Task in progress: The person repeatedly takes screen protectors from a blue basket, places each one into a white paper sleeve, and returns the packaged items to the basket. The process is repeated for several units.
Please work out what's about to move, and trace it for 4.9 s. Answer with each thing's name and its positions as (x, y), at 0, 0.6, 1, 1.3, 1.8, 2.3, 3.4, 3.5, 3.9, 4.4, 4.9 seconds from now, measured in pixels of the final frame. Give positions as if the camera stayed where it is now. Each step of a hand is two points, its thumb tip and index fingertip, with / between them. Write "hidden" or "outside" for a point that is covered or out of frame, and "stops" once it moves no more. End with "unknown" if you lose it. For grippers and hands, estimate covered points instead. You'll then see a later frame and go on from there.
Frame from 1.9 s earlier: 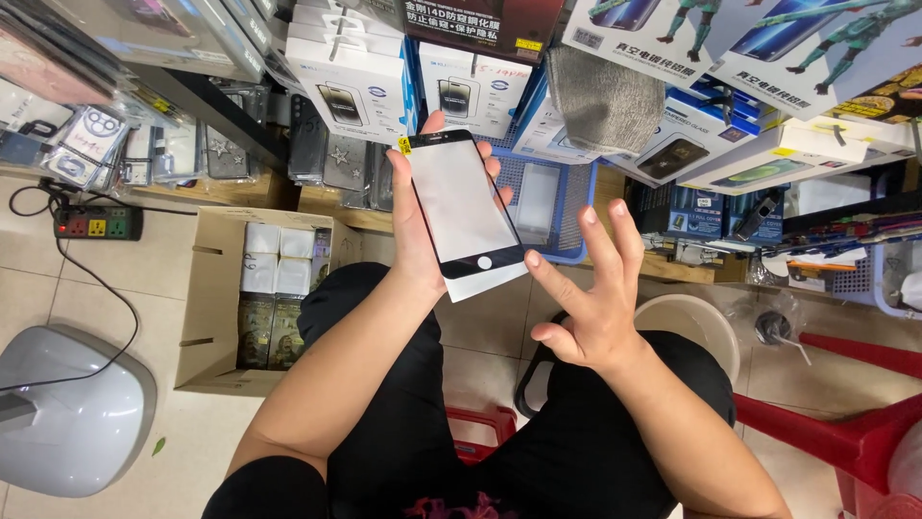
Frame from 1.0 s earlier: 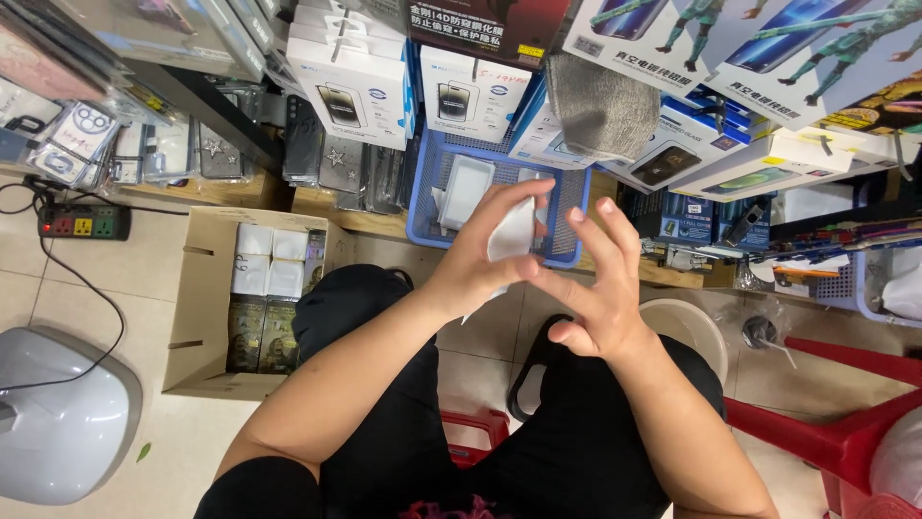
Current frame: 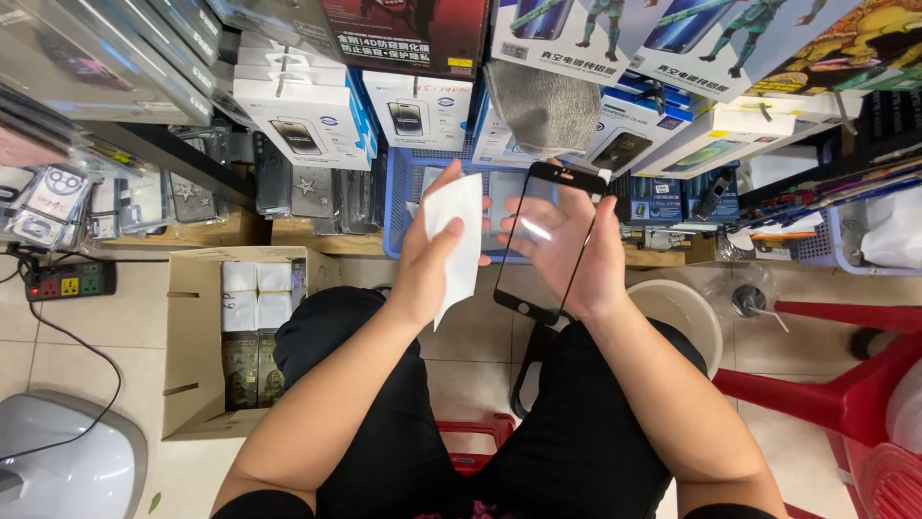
black-framed glass screen protector: (549, 242) (567, 247) (566, 241) (564, 241) (547, 246) (490, 278) (488, 277) (487, 276) (440, 235) (470, 263) (498, 292)
white paper sleeve: (455, 249) (456, 251) (459, 251) (461, 252) (490, 292) (483, 290) (475, 285) (476, 286) (433, 238) (464, 269) (488, 292)
left hand: (464, 221)/(458, 167) (443, 201)/(483, 193) (444, 197)/(488, 198) (445, 196)/(490, 200) (492, 223)/(531, 240) (470, 218)/(527, 237) (476, 225)/(521, 222) (464, 229)/(506, 228) (394, 182)/(468, 181) (429, 200)/(498, 202) (489, 242)/(532, 247)
right hand: (619, 199)/(549, 163) (641, 206)/(559, 184) (634, 197)/(561, 183) (629, 195)/(553, 197) (625, 210)/(583, 154) (532, 259)/(520, 188) (511, 274)/(504, 188) (496, 295)/(481, 212) (444, 389)/(407, 328) (470, 355)/(435, 293) (506, 308)/(485, 224)

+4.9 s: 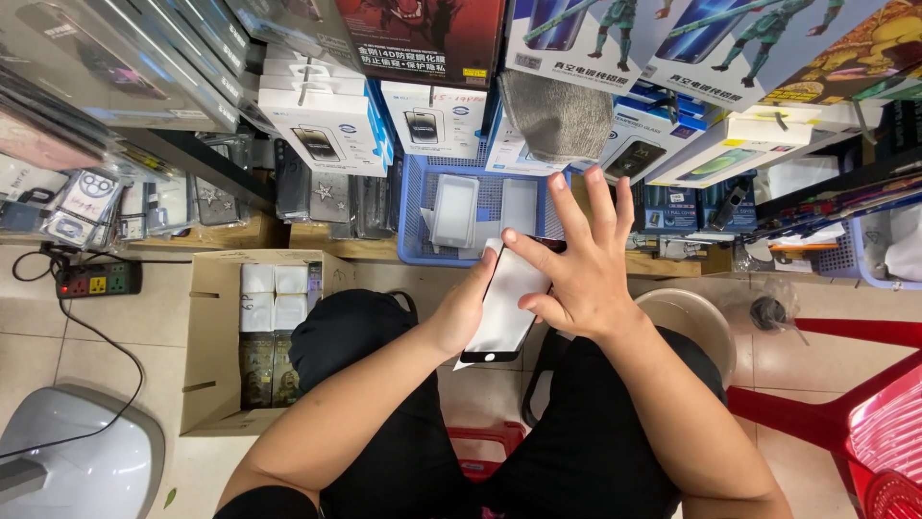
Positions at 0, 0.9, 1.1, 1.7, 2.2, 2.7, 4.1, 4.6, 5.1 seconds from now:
black-framed glass screen protector: (510, 300) (528, 242) (538, 253) (617, 208) (572, 222) hidden hidden hidden hidden
white paper sleeve: (500, 300) (513, 254) (517, 251) (507, 242) (526, 251) (506, 279) (511, 304) (468, 228) (478, 209)
left hand: (502, 251)/(544, 256) (519, 267)/(524, 218) (511, 249)/(531, 212) (505, 244)/(517, 219) (518, 257)/(530, 241) (512, 241)/(510, 253) (522, 258)/(508, 274) (455, 176)/(448, 179) (517, 266)/(507, 258)
right hand: (518, 316)/(498, 233) (526, 265)/(555, 192) (576, 231)/(580, 178) (727, 200)/(691, 159) (620, 208)/(615, 172) (530, 251)/(528, 216) (558, 216)/(548, 239) (489, 244)/(489, 240) (485, 235)/(494, 228)

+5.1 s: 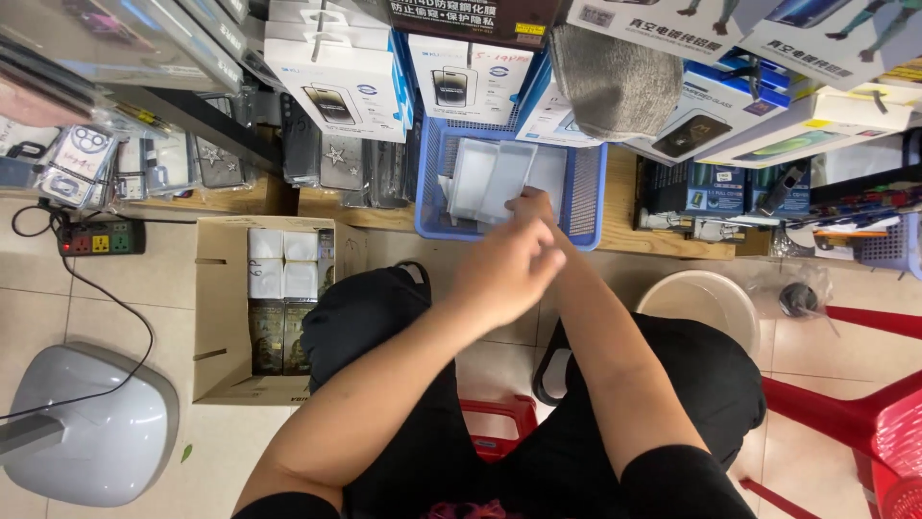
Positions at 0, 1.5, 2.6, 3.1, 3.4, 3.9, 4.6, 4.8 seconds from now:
white paper sleeve: (507, 180) (485, 178) stops
black-framed glass screen protector: hidden hidden (558, 292) (523, 249) (571, 304) (625, 351) (578, 311) (553, 313)
white paper sleeve: (547, 173) (542, 163) (586, 495) (546, 429) outside outside (628, 371) (595, 353)
left hand: (559, 256)/(547, 244) (631, 387)/(605, 372) (508, 317)/(601, 338) (475, 276)/(560, 288) (540, 323)/(601, 341) (570, 380)/(636, 396) (561, 225)/(637, 265) (534, 224)/(607, 252)
right hand: (509, 206)/(518, 198) (532, 185)/(539, 188) (518, 387)/(511, 387) (537, 360)/(525, 362) (614, 323)/(589, 268) (728, 299)/(641, 232) (665, 208)/(588, 224) (660, 243)/(587, 204)

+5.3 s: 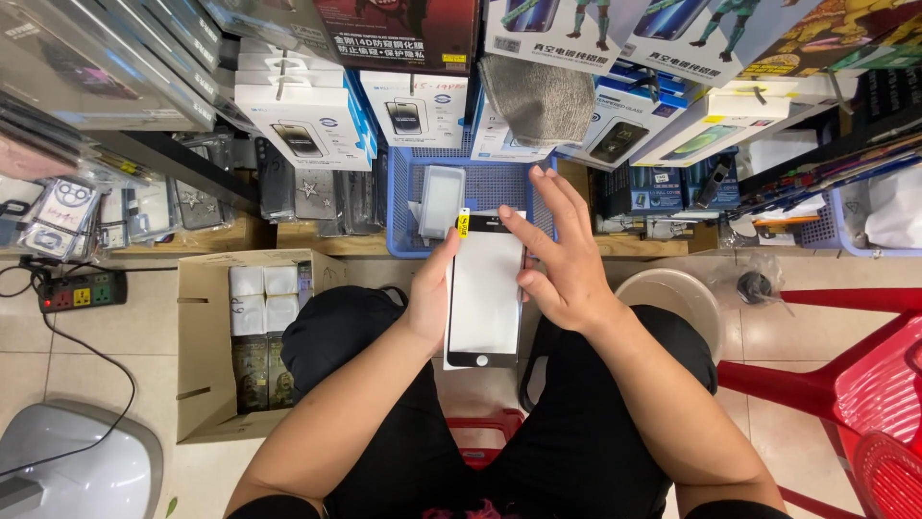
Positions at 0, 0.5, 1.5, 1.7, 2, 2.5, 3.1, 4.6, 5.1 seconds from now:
black-framed glass screen protector: (486, 290) (452, 260) (456, 261) (439, 252) (458, 268) (490, 295) (469, 274) (486, 288) (482, 281)
white paper sleeve: (481, 297) (449, 266) (451, 259) (433, 246) (453, 265) (482, 296) (465, 282) (480, 291) (476, 287)
left hand: (464, 226)/(516, 234) (410, 189)/(482, 190) (406, 193)/(483, 194) (387, 186)/(472, 189) (409, 200)/(489, 203) (475, 234)/(526, 245) (416, 201)/(498, 207) (455, 225)/(527, 241) (441, 227)/(515, 236)
right hand: (521, 282)/(500, 208) (474, 366)/(442, 299) (454, 384)/(420, 313) (446, 407)/(406, 348) (473, 362)/(434, 302) (536, 282)/(513, 204) (472, 361)/(433, 305) (501, 303)/(496, 218) (515, 280)/(519, 198)

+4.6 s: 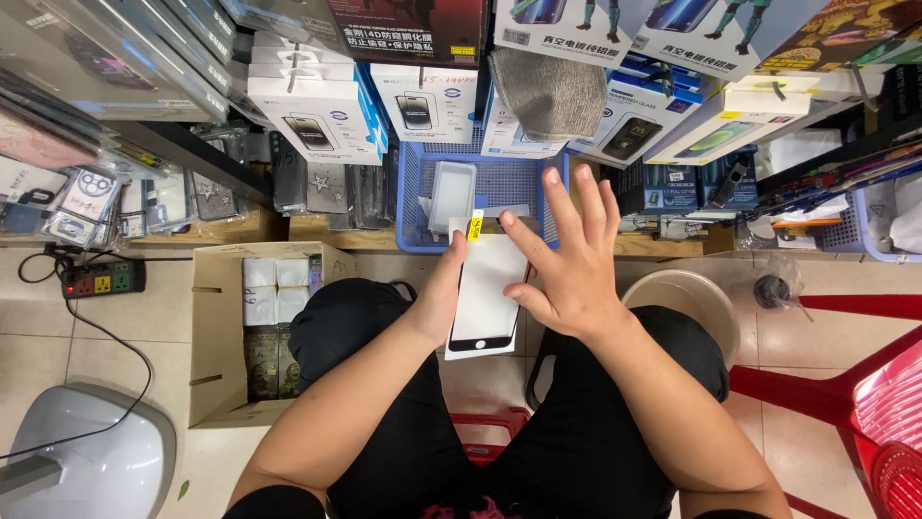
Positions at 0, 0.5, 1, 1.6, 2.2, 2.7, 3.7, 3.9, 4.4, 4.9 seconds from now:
black-framed glass screen protector: (488, 285) (484, 278) (479, 269) (408, 212) (427, 221) (426, 222) (457, 238) (477, 258) (505, 279) (513, 271)
white paper sleeve: (483, 288) (479, 284) (468, 269) (404, 225) (422, 236) (431, 245) (441, 250) (455, 265) (486, 267) (480, 243)
left hand: (458, 221)/(530, 239) (444, 223)/(519, 233) (454, 208)/(508, 208) (348, 168)/(412, 149) (356, 181)/(392, 142) (356, 181)/(401, 150) (412, 189)/(430, 161) (467, 230)/(466, 174) (538, 311)/(525, 213) (522, 271)/(482, 185)
right hand: (502, 300)/(498, 215) (517, 278)/(523, 195) (515, 288)/(513, 201) (495, 348)/(466, 270) (489, 352)/(459, 286) (508, 338)/(485, 260) (497, 380)/(461, 312) (501, 362)/(464, 298) (552, 320)/(516, 239) (545, 252)/(519, 194)

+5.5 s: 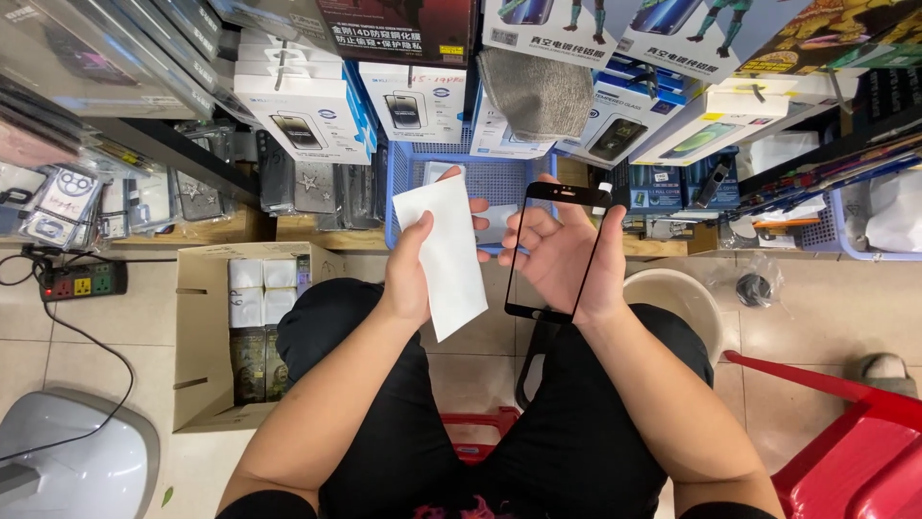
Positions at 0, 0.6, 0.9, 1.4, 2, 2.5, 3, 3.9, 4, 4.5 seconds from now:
black-framed glass screen protector: (555, 254) (554, 251) (555, 249) (562, 253) (562, 255) (562, 249) (611, 219) hidden hidden hidden
white paper sleeve: (444, 255) (449, 257) (448, 255) (460, 256) (473, 256) (476, 261) (498, 322) (500, 300) (499, 298) (470, 247)
left hand: (431, 211)/(459, 175) (433, 210)/(465, 176) (428, 205)/(468, 189) (448, 218)/(472, 219) (474, 220)/(471, 231) (486, 226)/(480, 234) (528, 309)/(518, 305) (511, 265)/(503, 274) (513, 262)/(504, 271) (449, 171)/(448, 211)
right hand: (631, 214)/(545, 188) (619, 201)/(544, 193) (620, 202)/(545, 192) (634, 207)/(555, 200) (636, 212)/(535, 213) (631, 202)/(556, 182) (696, 180)/(620, 137) (552, 250)/(506, 246) (546, 256)/(508, 232) (457, 295)/(458, 310)

